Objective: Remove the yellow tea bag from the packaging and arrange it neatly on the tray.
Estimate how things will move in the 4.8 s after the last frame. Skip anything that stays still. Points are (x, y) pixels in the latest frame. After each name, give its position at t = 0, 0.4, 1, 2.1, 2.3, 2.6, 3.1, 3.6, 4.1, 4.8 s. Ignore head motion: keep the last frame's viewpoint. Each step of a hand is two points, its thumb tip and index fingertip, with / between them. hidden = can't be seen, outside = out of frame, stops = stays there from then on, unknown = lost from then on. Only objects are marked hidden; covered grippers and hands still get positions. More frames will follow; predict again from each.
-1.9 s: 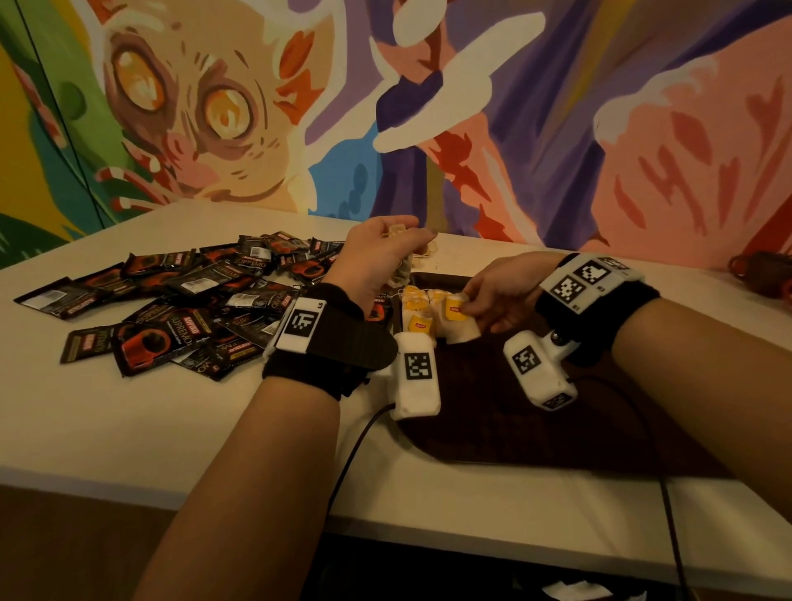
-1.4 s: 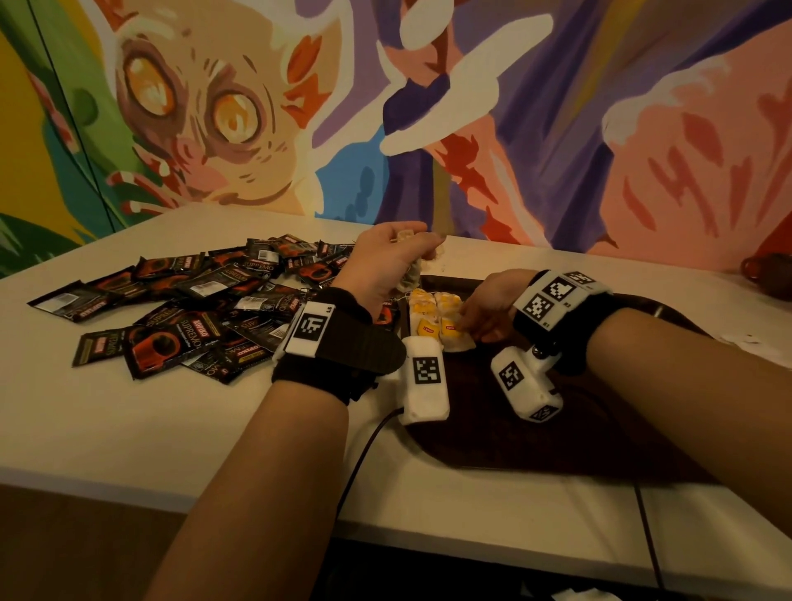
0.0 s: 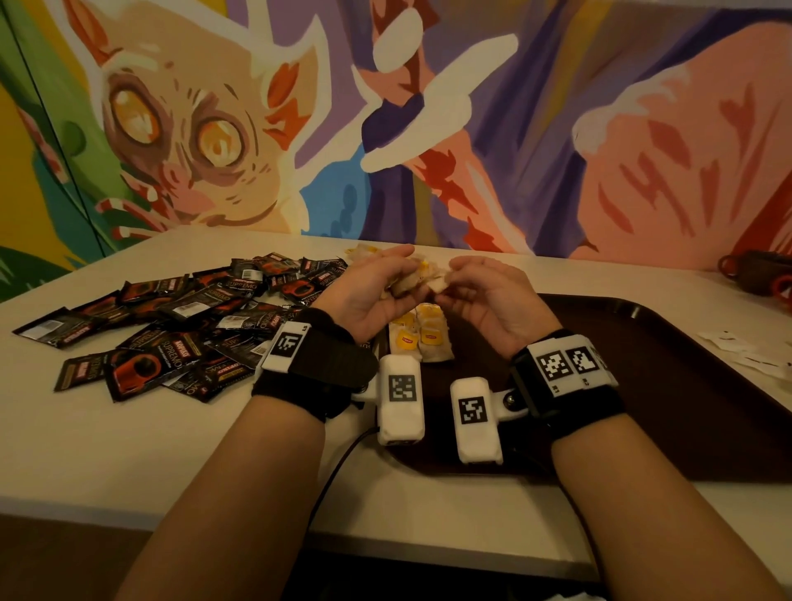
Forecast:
yellow-tagged tea bag: (432, 278) (459, 263) (505, 262) (440, 260) (430, 260) (423, 257) (422, 265) (414, 254) (429, 256) (421, 359)
bunch of tea bags: (407, 280) (383, 271) (367, 268) (400, 294) (397, 293) (393, 291) (392, 291) (387, 284) (390, 289) (363, 291)
left hand: (418, 262)/(420, 246) (388, 252)/(394, 244) (381, 242)/(372, 247) (432, 263)/(436, 255) (426, 257)/(435, 250) (416, 249)/(421, 246) (417, 258)/(426, 250) (404, 247)/(409, 246) (421, 245)/(429, 247) (366, 248)/(366, 256)
right hand: (445, 276)/(448, 264) (468, 268)/(471, 249) (504, 268)/(507, 243) (447, 266)/(436, 249) (441, 274)/(424, 255) (465, 265)/(453, 247) (527, 234)/(520, 212) (459, 246)/(445, 235) (436, 256)/(433, 227) (425, 345)/(410, 344)

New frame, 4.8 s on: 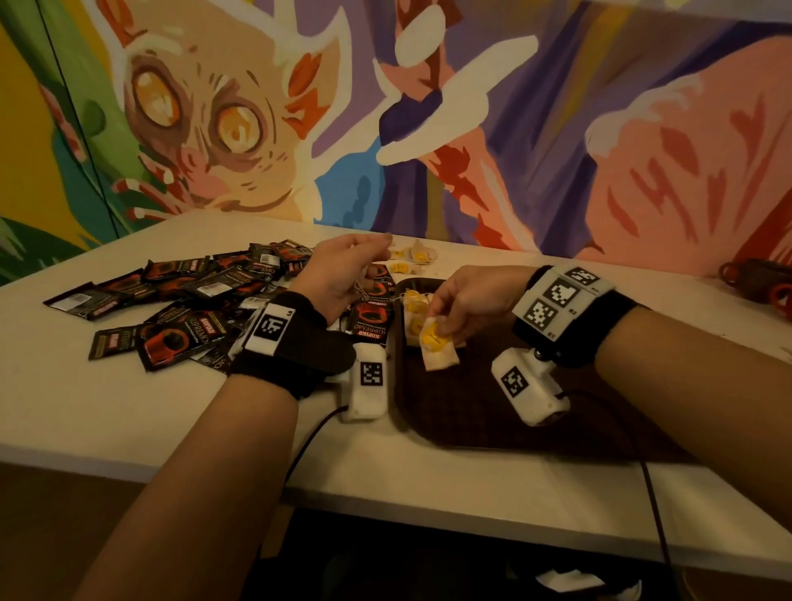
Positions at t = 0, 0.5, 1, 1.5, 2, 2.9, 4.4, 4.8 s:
yellow-tagged tea bag: (437, 344) (418, 339) stops
yellow-tagged tea bag: hidden hidden hidden hidden (457, 257) (474, 268) (460, 343) (452, 339)
bunch of tea bags: (383, 279) (364, 280) (376, 270) (437, 252) (427, 270) (404, 267) (401, 256) (401, 252)
left hand: (388, 237)/(387, 245) (382, 238)/(385, 249) (376, 214)/(395, 232) (424, 196)/(459, 223) (441, 252)/(441, 238) (423, 254)/(433, 238) (412, 214)/(424, 238) (406, 211)/(423, 238)
right hand: (440, 332)/(425, 330) (426, 316)/(421, 308) (418, 288)/(421, 286) (448, 259)/(448, 252) (461, 260)/(464, 256) (480, 272)/(477, 247) (465, 339)/(456, 332) (457, 339)/(446, 328)

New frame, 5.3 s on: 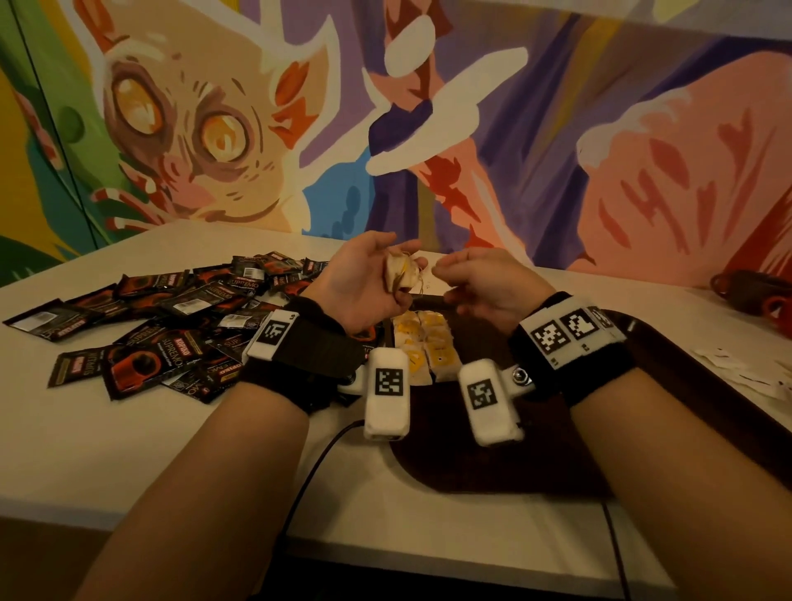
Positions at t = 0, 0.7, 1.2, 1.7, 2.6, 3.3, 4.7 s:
yellow-tagged tea bag: hidden (430, 275) (453, 277) (448, 285) (428, 288) (418, 372) (419, 372)
bunch of tea bags: (400, 273) (405, 279) (380, 266) (396, 286) (383, 275) (368, 266) hidden
left hand: (394, 240)/(420, 248) (409, 273)/(432, 241) (375, 262)/(392, 227) (417, 249)/(440, 264) (401, 236)/(405, 245) (364, 221)/(390, 235) (420, 265)/(446, 237)
right hand: (432, 272)/(436, 268) (441, 277)/(431, 266) (474, 280)/(472, 272) (466, 275)/(459, 268) (434, 277)/(431, 264) (421, 356)/(418, 348) (443, 271)/(437, 277)

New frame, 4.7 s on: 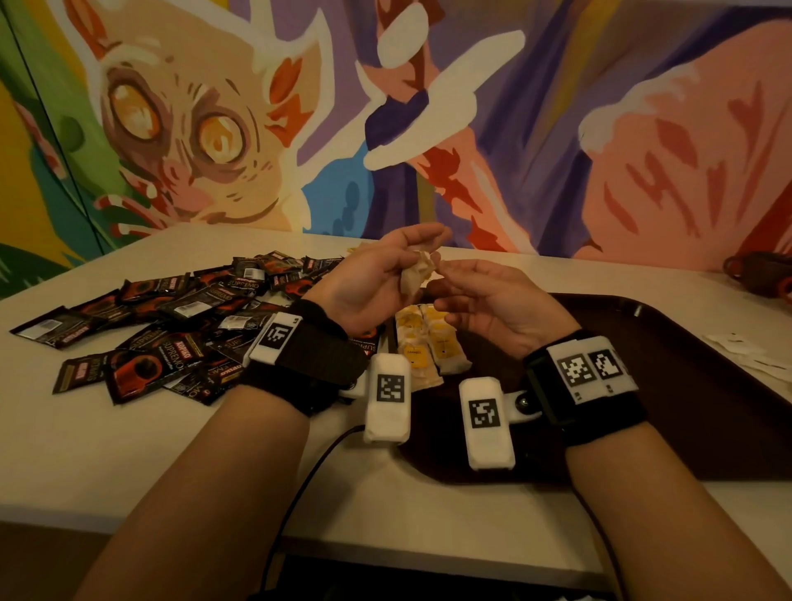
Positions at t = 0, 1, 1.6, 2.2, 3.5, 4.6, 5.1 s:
yellow-tagged tea bag: (417, 275) (419, 268) (433, 266) (460, 321) (451, 366) stops
left hand: (417, 259)/(442, 229) (421, 265)/(430, 247) (426, 248)/(438, 249) (420, 261)/(434, 268) (421, 357)/(425, 360) (368, 238)/(375, 229) unknown
right hand: (440, 264)/(434, 271) (456, 287)/(453, 250) (442, 269)/(432, 260) (466, 317)/(456, 309) (459, 365)/(458, 366) (417, 256)/(424, 242) unknown

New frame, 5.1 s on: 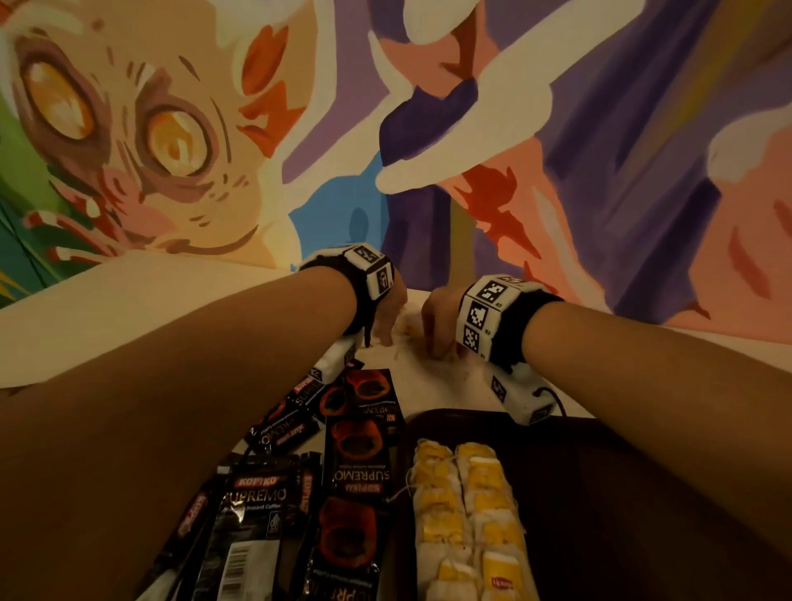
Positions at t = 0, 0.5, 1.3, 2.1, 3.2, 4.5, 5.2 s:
yellow-tagged tea bag: hidden hidden hidden hidden hidden (658, 442) (729, 501)
bunch of tea bags: (418, 324) (434, 313) (552, 311) (559, 456) (434, 543) outside (352, 570)

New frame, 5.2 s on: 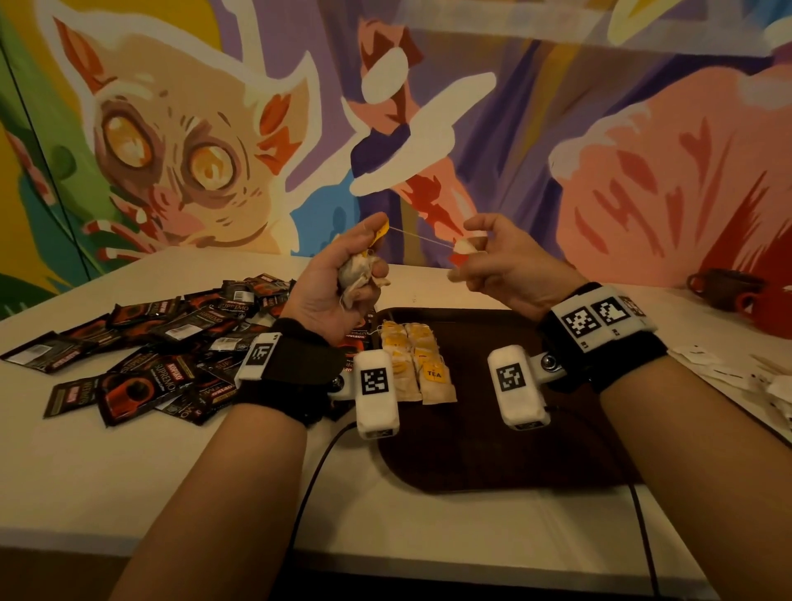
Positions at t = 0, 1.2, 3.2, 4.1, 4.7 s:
yellow-tagged tea bag: (464, 249) (439, 277) (407, 356) stops
bunch of tea bags: (355, 275) (380, 285) hidden (422, 286) (423, 307)
left hand: (369, 236)/(384, 218) (409, 263)/(411, 263) (389, 347)/(365, 342) (422, 246)/(445, 264) (414, 251)/(448, 283)
right hand: (448, 272)/(457, 228) (434, 276)/(431, 269) (415, 355)/(414, 335) (452, 287)/(450, 290) (436, 298)/(437, 301)

